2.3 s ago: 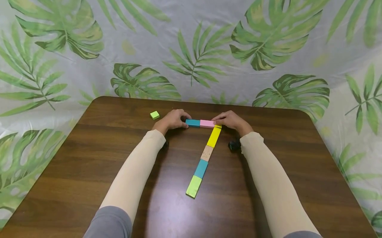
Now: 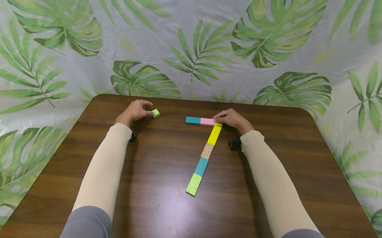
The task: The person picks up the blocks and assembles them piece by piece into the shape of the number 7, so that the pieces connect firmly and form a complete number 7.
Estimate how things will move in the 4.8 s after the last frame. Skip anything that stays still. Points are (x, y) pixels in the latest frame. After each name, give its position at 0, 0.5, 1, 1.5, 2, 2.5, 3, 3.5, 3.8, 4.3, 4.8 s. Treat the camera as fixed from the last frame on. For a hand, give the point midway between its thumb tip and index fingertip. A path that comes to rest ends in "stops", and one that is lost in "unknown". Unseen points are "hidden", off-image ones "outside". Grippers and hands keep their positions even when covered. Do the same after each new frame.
small lime green square block: (155, 113) (156, 112) (156, 113) (158, 113) (163, 116) (168, 117) (174, 118) (179, 119) (182, 120) stops
left hand: (156, 110) (160, 112) (159, 112) (161, 113) (165, 116) (170, 117) (176, 119) (182, 119) (184, 119) stops

